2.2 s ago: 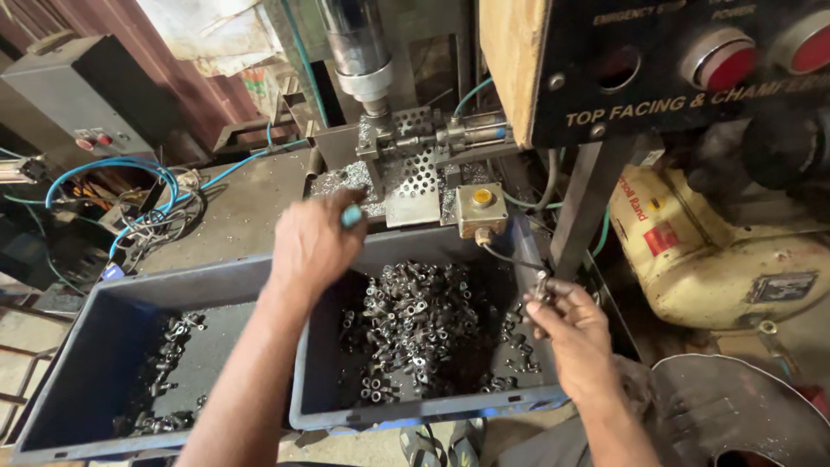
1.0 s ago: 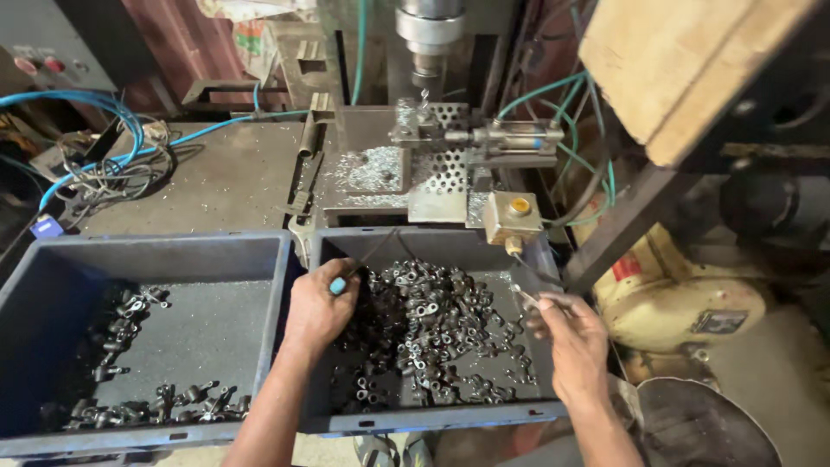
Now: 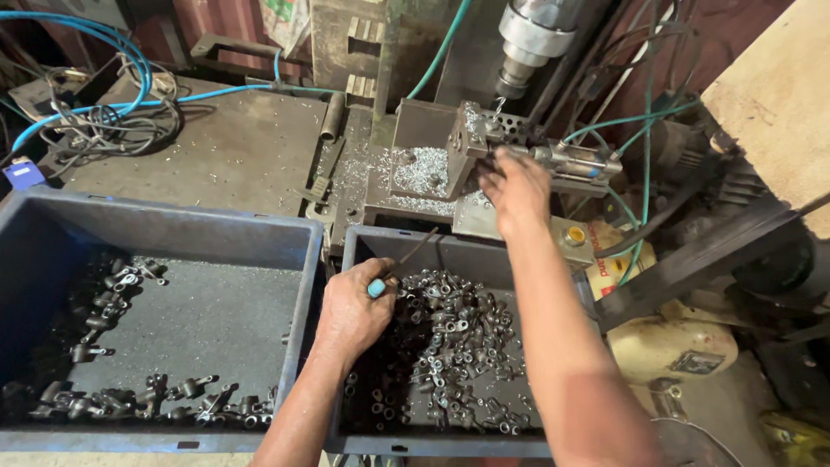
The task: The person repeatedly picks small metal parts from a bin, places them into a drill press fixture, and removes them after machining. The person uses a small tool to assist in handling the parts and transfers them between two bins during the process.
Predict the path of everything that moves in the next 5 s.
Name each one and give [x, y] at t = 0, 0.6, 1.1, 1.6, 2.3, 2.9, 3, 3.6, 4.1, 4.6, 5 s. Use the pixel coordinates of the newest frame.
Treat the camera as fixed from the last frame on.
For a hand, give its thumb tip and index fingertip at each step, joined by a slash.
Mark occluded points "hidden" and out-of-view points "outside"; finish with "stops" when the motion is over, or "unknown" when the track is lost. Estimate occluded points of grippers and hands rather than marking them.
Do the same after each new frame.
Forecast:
thin metal tool with teal handle: [389, 274] [392, 273] [344, 258] [90, 266] [119, 299] [504, 348] [508, 349] [419, 341] [396, 347] [400, 358] [399, 356]
small metal eye part: hidden hidden hidden hidden [128, 296] [533, 366] [536, 364] [526, 365] [602, 333] [622, 335] [621, 351]
left hand: [392, 280]/[390, 262] [390, 284]/[390, 265] [356, 267]/[347, 243] [82, 313]/[91, 313] [147, 325]/[126, 309] [523, 380]/[515, 359] [525, 379]/[517, 352] [426, 362]/[426, 335] [391, 381]/[392, 330] [396, 377]/[401, 346] [395, 379]/[399, 346]
right hand: [499, 152]/[499, 149] [555, 248]/[576, 231] [510, 378]/[524, 356] [520, 384]/[531, 364] [498, 393]/[506, 366] [506, 385]/[505, 341] [508, 381]/[504, 338] [508, 377]/[506, 350] [598, 349]/[603, 335] [619, 349]/[624, 338] [611, 349]/[623, 333]

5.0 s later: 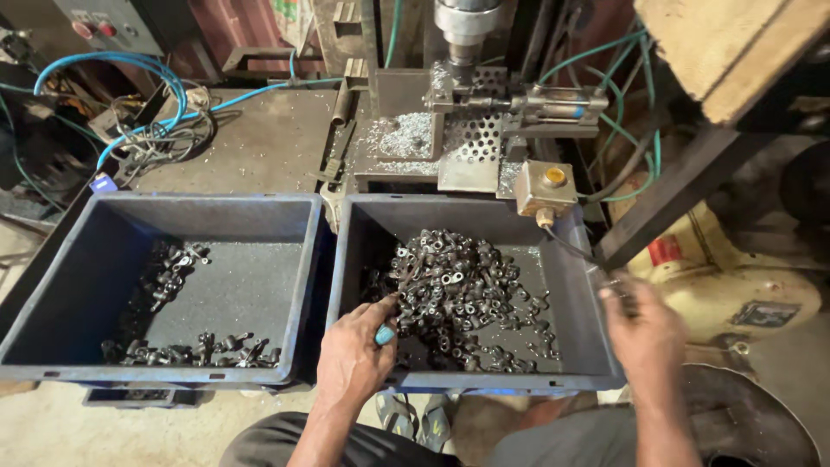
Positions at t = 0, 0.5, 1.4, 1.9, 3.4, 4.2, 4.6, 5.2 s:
thin metal tool with teal handle: [394, 306] [390, 228] [382, 203] [387, 250] [388, 250] [204, 300] [205, 306] [387, 278]
small metal eye part: [612, 288] [574, 277] [570, 275] [506, 204] [465, 98] stops
left hand: [391, 326]/[395, 297] [402, 232]/[400, 217] [394, 210]/[391, 197] [381, 261]/[385, 242] [388, 262]/[388, 236] [206, 320]/[205, 310] [210, 338]/[209, 337] [404, 273]/[402, 269]
right hand: [613, 290]/[625, 273] [574, 293]/[577, 282] [566, 294]/[567, 283] [522, 219]/[519, 205] [527, 215]/[551, 167] [506, 323]/[517, 289] [496, 325]/[506, 294] [499, 311]/[489, 301]

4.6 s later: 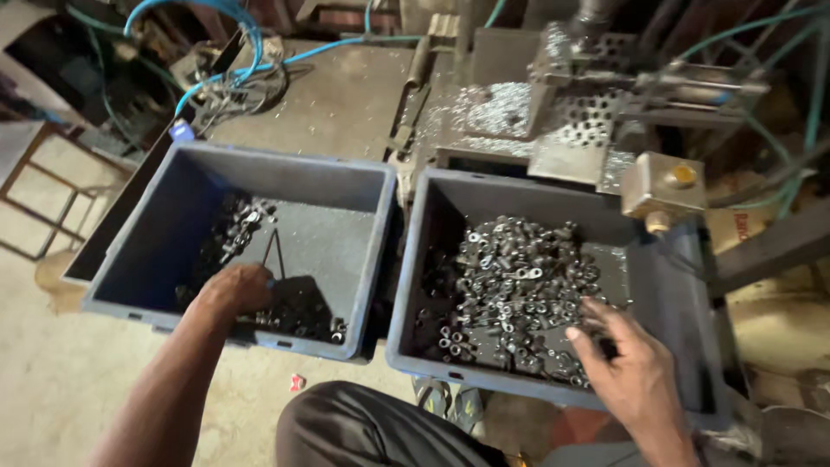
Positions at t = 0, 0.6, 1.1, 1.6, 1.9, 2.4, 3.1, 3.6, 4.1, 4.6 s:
thin metal tool with teal handle: [266, 262] [465, 268] [598, 325] [456, 281] [462, 277] [461, 286] [473, 177] [572, 65] [569, 83] [442, 185]
small metal eye part: hidden [497, 269] [636, 335] [638, 305] [683, 258] [689, 278] [697, 279] [683, 275] [683, 275] [675, 274]
left hand: [269, 294]/[268, 292] [484, 265]/[483, 260] [577, 373]/[604, 343] [455, 311]/[466, 283] [449, 332]/[460, 276] [452, 331]/[457, 278] [490, 178]/[486, 166] [544, 80]/[533, 85] [544, 84]/[537, 85] [455, 198]/[456, 185]
right hand: [575, 332]/[589, 300] [576, 316]/[563, 302] [617, 308]/[611, 299] [610, 313]/[616, 298] [663, 276]/[675, 254] [667, 292]/[682, 274] [681, 286]/[684, 284] [666, 289]/[667, 285] stops

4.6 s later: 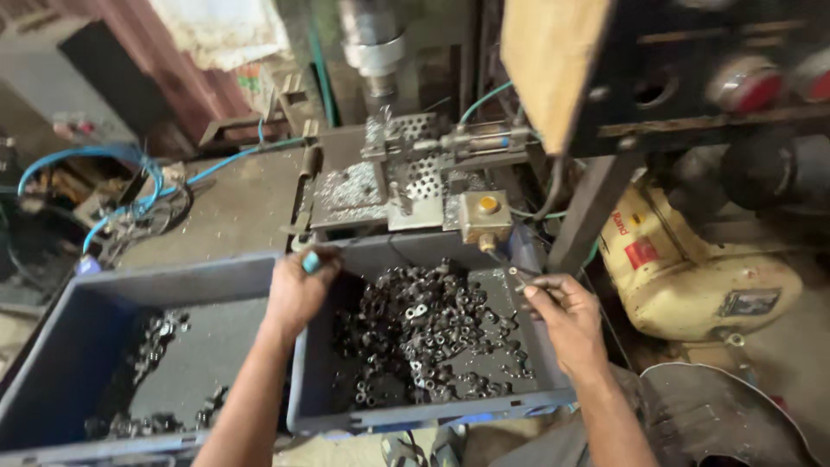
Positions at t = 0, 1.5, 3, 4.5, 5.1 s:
thin metal tool with teal handle: [323, 256] [355, 292] [228, 358] [437, 312] [390, 325]
small metal eye part: [521, 279] [404, 160] [397, 143] stops
left hand: [336, 264]/[336, 252] [350, 298]/[352, 280] [226, 385]/[226, 388] [459, 336]/[456, 327] [416, 345]/[408, 334]
right hand: [531, 294]/[533, 287] [420, 168]/[426, 148] [450, 369]/[454, 337] [486, 337]/[470, 331] [486, 341]/[481, 333]

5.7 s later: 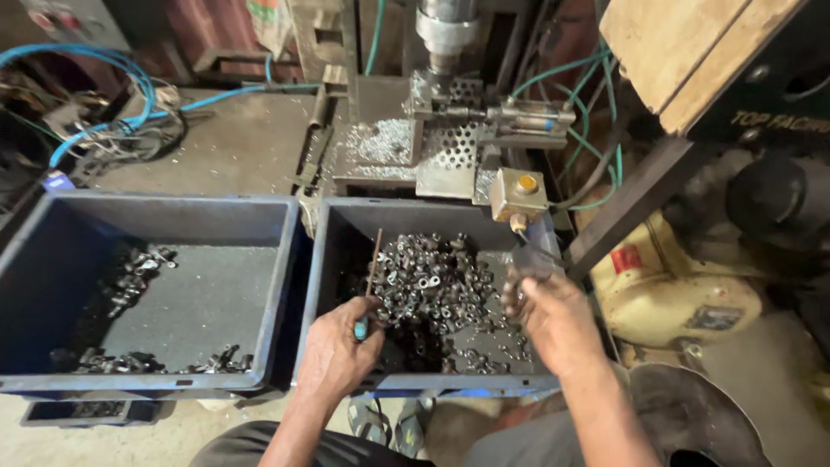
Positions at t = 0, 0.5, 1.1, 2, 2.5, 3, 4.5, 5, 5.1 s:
thin metal tool with teal handle: [367, 301] [366, 312] [370, 221] [433, 114] [350, 243] [360, 244] [360, 236] [353, 225] [326, 237]
small metal eye part: [517, 288] [558, 256] [535, 260] [529, 263] [528, 264] [454, 164] [443, 108] stops
left hand: [377, 329]/[376, 304] [371, 321]/[367, 295] [381, 221]/[379, 210] [415, 119]/[412, 116] [357, 243]/[355, 227] [359, 250]/[359, 233] [361, 247]/[360, 226] [361, 236]/[355, 221] [340, 234]/[334, 221]
right hand: [526, 285]/[518, 277] [577, 268]/[570, 254] [535, 273]/[533, 265] [526, 280]/[525, 273] [535, 279]/[535, 271] [474, 169]/[472, 163] [517, 208]/[498, 187] [452, 342]/[464, 314] [452, 344]/[462, 315]

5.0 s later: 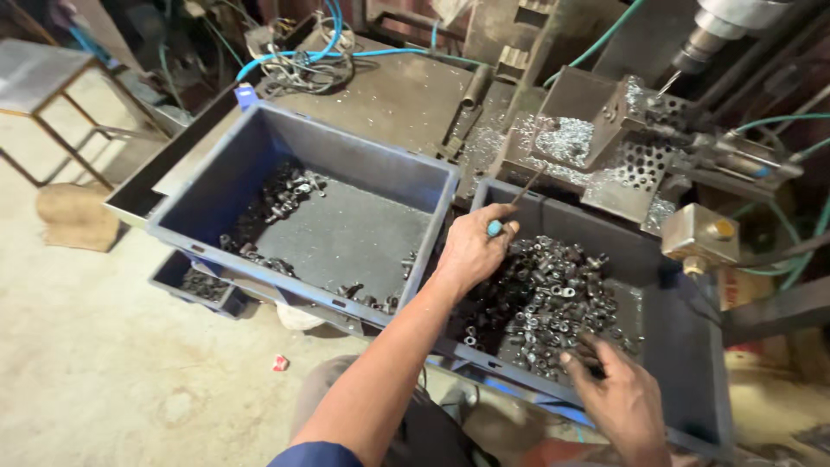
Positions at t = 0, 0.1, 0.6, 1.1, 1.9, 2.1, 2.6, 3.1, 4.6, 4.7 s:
thin metal tool with teal handle: [507, 211] [480, 215] [345, 249] [341, 244] [552, 310] [543, 310] [550, 309] [550, 307] [643, 133] [636, 132]
small metal eye part: hidden hidden hidden hidden [571, 335] [563, 333] [607, 335] [698, 324] [660, 314] [663, 314]
left hand: [513, 225]/[509, 208] [496, 216]/[491, 202] [344, 276]/[343, 272] [342, 270]/[336, 267] [575, 340]/[563, 330] [568, 339]/[554, 331] [587, 345]/[564, 325] [574, 346]/[564, 304] [617, 132]/[614, 130] [608, 137]/[610, 130]
right hand: [565, 358]/[582, 334] [564, 359]/[580, 335] [549, 365]/[563, 336] [609, 350]/[578, 327] [572, 365]/[580, 333] [563, 371]/[573, 336] [594, 345]/[596, 330] [682, 337]/[700, 320] [667, 331]/[668, 325] [668, 332]/[669, 324]

